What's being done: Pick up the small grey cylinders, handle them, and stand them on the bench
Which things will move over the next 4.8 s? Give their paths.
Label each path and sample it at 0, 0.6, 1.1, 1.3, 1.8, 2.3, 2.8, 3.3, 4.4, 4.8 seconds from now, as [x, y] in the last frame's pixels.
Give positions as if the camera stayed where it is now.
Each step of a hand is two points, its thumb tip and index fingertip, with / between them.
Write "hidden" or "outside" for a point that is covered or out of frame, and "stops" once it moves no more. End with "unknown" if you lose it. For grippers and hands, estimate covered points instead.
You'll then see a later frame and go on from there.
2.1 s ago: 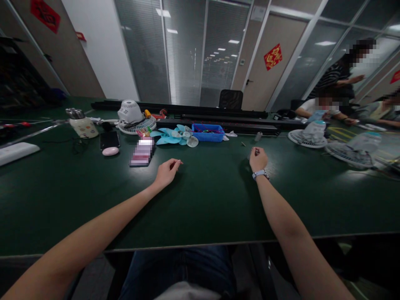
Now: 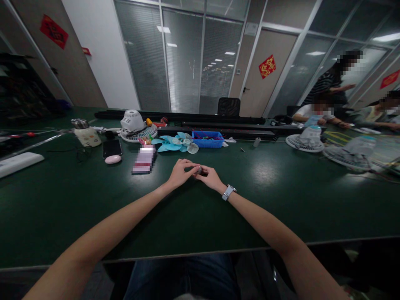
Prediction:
small grey cylinder: [199, 171] [199, 170] [257, 158] [259, 161] [256, 160] [256, 160] [256, 160] [256, 160] [265, 165] [224, 166]
left hand: [270, 162]/[271, 161] [259, 169]/[260, 170] [250, 161]/[252, 169] [251, 162]/[248, 172] [245, 163]/[247, 171] [251, 162]/[249, 173] [251, 162]/[250, 173] [252, 163]/[250, 173] [250, 163]/[248, 174] [241, 159]/[241, 169]
right hand: [265, 171]/[264, 163] [264, 172]/[265, 163] [322, 149]/[327, 147] [327, 153]/[333, 151] [259, 179]/[252, 173] [315, 145]/[312, 142] [336, 149]/[330, 147] [336, 150]/[331, 148] [327, 155]/[337, 149] [291, 157]/[296, 152]

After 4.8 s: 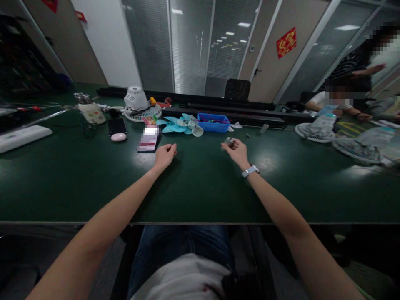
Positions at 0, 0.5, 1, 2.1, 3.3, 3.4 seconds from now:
small grey cylinder: [230, 143] [199, 156] [201, 155] hidden [265, 148] [265, 148]
left hand: [246, 138]/[246, 148] [267, 147]/[268, 143] [270, 147]/[271, 146] [255, 144]/[256, 144] stops
right hand: [296, 139]/[301, 134] [265, 160]/[267, 150] [265, 160]/[267, 150] [327, 135]/[340, 126] [348, 136]/[347, 136] [348, 136]/[348, 136]

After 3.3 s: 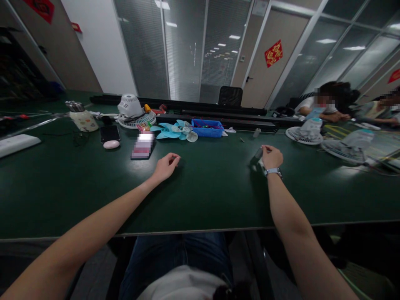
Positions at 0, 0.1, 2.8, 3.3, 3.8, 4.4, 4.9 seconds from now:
small grey cylinder: [258, 154] [258, 154] [205, 155] [206, 153] [206, 153] [203, 158] [201, 158]
smartphone with lit screen: [143, 146] [143, 146] hidden hidden [123, 139] stops
right hand: [339, 140]/[339, 140] [339, 140]/[339, 140] [265, 163]/[265, 155] stops

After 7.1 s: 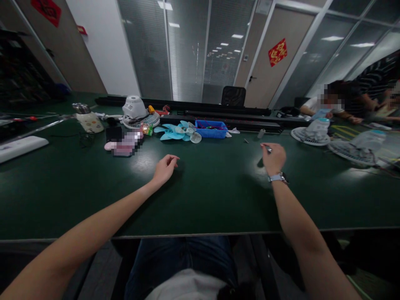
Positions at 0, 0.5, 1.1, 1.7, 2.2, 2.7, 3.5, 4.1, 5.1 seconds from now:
small grey cylinder: [267, 153] [267, 153] [260, 154] [202, 167] [205, 163] [208, 161] [247, 154] [269, 150] [269, 150]
left hand: [246, 153]/[249, 153] [246, 152]/[249, 153] [249, 153]/[251, 154] [268, 166]/[271, 159] [265, 156]/[267, 153] [261, 166]/[263, 164] [245, 157]/[250, 159] stops
right hand: [336, 140]/[334, 139] [348, 142]/[347, 142] [327, 146]/[334, 143] [267, 172]/[267, 160] [265, 174]/[266, 161] [271, 168]/[271, 157] [330, 142]/[346, 132] [272, 166]/[265, 163] [354, 144]/[353, 141]

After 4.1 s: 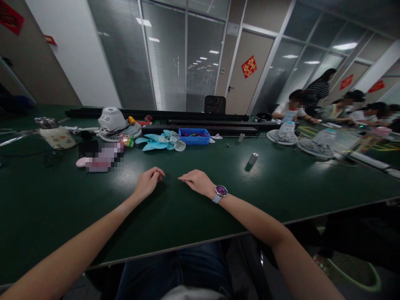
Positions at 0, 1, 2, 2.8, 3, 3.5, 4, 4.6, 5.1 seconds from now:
small grey cylinder: [253, 159] [253, 159] [167, 185] [160, 189] [159, 191] [254, 162] [255, 163] [251, 166] [251, 166]
left hand: [228, 168]/[233, 171] [230, 170]/[236, 172] [231, 171]/[237, 173] [249, 166]/[251, 165] [243, 174]/[244, 172] [233, 166]/[236, 164] stops
right hand: [257, 174]/[250, 172] [331, 146]/[330, 143] [255, 169]/[254, 160] [249, 179]/[251, 157] [248, 180]/[251, 157] [319, 148]/[328, 138] [323, 150]/[336, 141] [244, 186]/[235, 181] [308, 142]/[303, 137]

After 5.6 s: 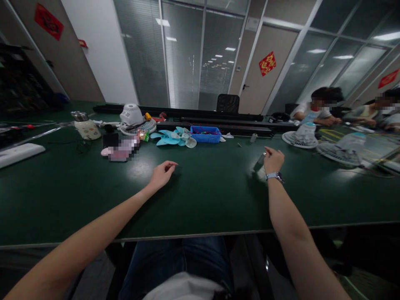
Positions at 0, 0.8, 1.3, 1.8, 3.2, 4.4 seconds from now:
small grey cylinder: [261, 159] [261, 159] [267, 158] [236, 154] [248, 150] [267, 160]
right hand: [342, 146]/[339, 141] [344, 146]/[339, 142] [338, 147]/[342, 142] [305, 150]/[309, 145] [314, 146]/[320, 141] [252, 175]/[246, 167]

